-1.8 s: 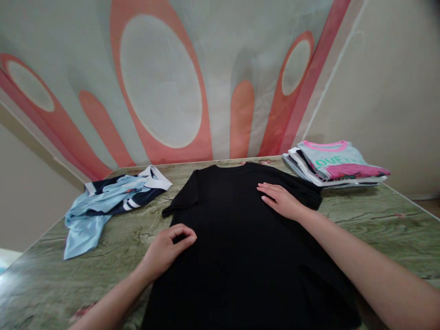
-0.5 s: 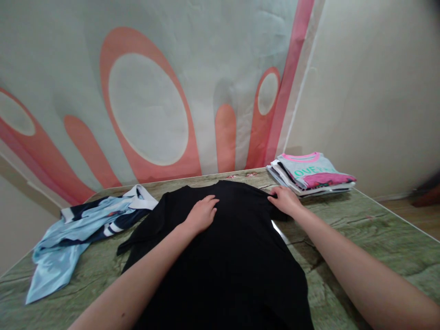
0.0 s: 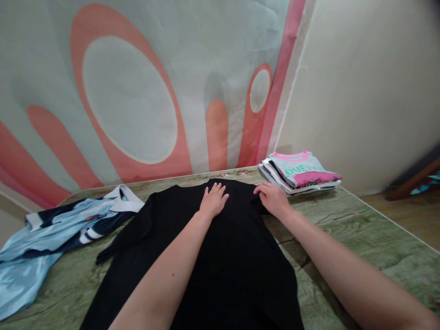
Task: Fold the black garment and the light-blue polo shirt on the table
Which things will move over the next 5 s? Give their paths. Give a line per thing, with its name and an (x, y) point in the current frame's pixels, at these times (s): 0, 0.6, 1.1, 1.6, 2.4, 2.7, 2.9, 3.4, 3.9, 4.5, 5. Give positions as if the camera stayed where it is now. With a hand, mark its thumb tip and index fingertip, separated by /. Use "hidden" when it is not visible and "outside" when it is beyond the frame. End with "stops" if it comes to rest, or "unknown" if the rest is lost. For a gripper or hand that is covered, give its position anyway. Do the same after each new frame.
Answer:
black t-shirt: (210, 249) (208, 249) (208, 251) (210, 251) (208, 253) (202, 258) (203, 254) (207, 260) (205, 259) (209, 264) (204, 271)
right hand: (265, 191)/(255, 191) (277, 200)/(270, 203) (279, 324)/(262, 305) (316, 284)/(307, 289) (266, 196)/(269, 191) (227, 206)/(226, 195) (230, 208)/(228, 198) (230, 209)/(228, 200) unknown

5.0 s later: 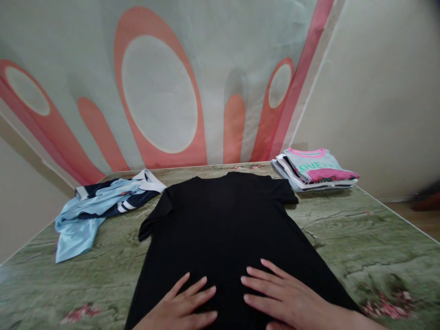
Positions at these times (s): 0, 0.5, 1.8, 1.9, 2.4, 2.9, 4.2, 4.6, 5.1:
black t-shirt: (221, 238) (222, 232) (224, 234) (225, 235) (222, 230) (222, 224) stops
left hand: outside/(218, 318) (225, 195)/(228, 186) (180, 216)/(173, 214) (179, 199)/(177, 201) (185, 199)/(178, 188) (173, 207)/(175, 196) (165, 214)/(169, 200) stops
right hand: outside/(243, 303) (256, 241)/(248, 220) (280, 220)/(261, 216) (288, 211)/(269, 206) (252, 214)/(244, 201) (286, 193)/(284, 192) (280, 197)/(274, 195) (278, 196)/(275, 190) (264, 181)/(264, 179)

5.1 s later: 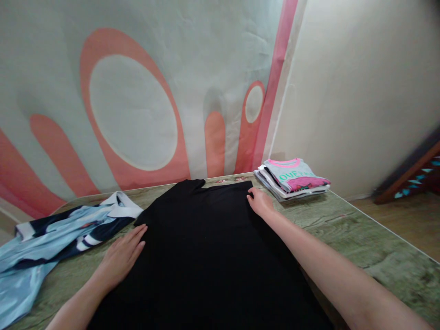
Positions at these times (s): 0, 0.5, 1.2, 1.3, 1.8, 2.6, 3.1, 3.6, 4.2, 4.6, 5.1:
black t-shirt: (206, 251) (208, 250) (202, 248) (203, 250) (204, 252) (209, 253) (209, 252) (211, 246) stops
left hand: (144, 244)/(147, 228) (141, 246)/(145, 229) (148, 244)/(147, 227) (146, 244)/(147, 227) (145, 242)/(149, 227) (194, 282)/(200, 252) (195, 208)/(200, 203) (194, 204)/(187, 196) (202, 194)/(202, 187) (185, 193)/(193, 189) (189, 192)/(190, 191)
right hand: (250, 196)/(250, 193) (253, 193)/(248, 192) (207, 250)/(205, 224) (213, 275)/(207, 244) (266, 269)/(257, 240) (253, 320)/(236, 274) (209, 226)/(205, 214) (231, 194)/(233, 187) (236, 193)/(240, 185) (236, 193)/(238, 187) (240, 187)/(236, 182)

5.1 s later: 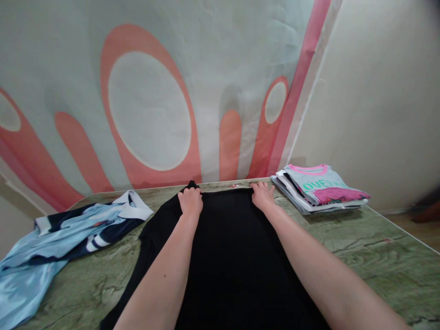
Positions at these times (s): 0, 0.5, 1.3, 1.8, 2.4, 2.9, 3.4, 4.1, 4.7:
black t-shirt: (221, 253) (222, 255) (221, 254) (221, 253) (221, 254) (221, 254) (222, 255) (221, 261) (226, 273)
left hand: (201, 195)/(202, 193) (196, 195)/(197, 192) (200, 190)/(200, 185) (222, 199)/(224, 192) (225, 203)/(221, 193) (226, 204)/(227, 196) (227, 205)/(224, 193) (226, 204)/(223, 193) (199, 328)/(212, 286)
right hand: (257, 193)/(252, 187) (260, 191)/(258, 188) (265, 188)/(266, 186) (247, 194)/(243, 188) (244, 200)/(243, 189) (229, 205)/(225, 195) (231, 200)/(234, 191) (259, 223)/(259, 208) (293, 309)/(279, 268)

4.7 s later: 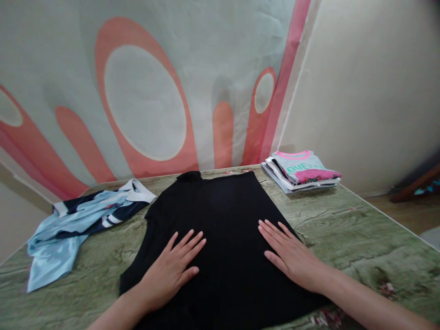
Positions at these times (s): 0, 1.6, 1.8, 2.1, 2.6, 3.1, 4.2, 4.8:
black t-shirt: (219, 237) (228, 243) (228, 243) (229, 249) (229, 264) (217, 219) (214, 207) (217, 209)
left hand: (198, 271)/(207, 244) (153, 328)/(170, 297) outside/(167, 308) unknown
right hand: (267, 255)/(258, 229) (321, 296)/(299, 268) (321, 290)/(309, 279) unknown

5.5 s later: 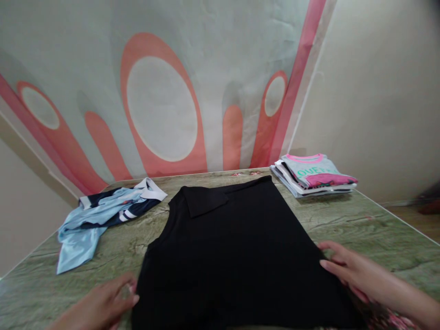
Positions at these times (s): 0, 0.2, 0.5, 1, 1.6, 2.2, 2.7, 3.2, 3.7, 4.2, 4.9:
black t-shirt: (230, 247) (230, 247) (227, 243) (228, 238) (225, 240) (222, 240) (226, 238) (227, 230) (225, 229) (223, 233) (224, 236)
left hand: (139, 292)/(140, 290) (156, 239)/(157, 237) (179, 198)/(186, 194) (182, 192)/(186, 189) (228, 278)/(237, 247) (198, 258)/(205, 235) (215, 218)/(221, 209) (204, 194)/(201, 196) (208, 227)/(213, 211) (201, 249)/(208, 228) (144, 298)/(156, 266)
right hand: (321, 258)/(314, 250) (291, 230)/(287, 226) (257, 196)/(253, 196) (255, 191)/(251, 185) (219, 220)/(209, 216) (206, 238)/(198, 224) (232, 221)/(224, 209) (261, 183)/(258, 179) (236, 230)/(229, 213) (242, 243)/(232, 226) (308, 304)/(288, 271)

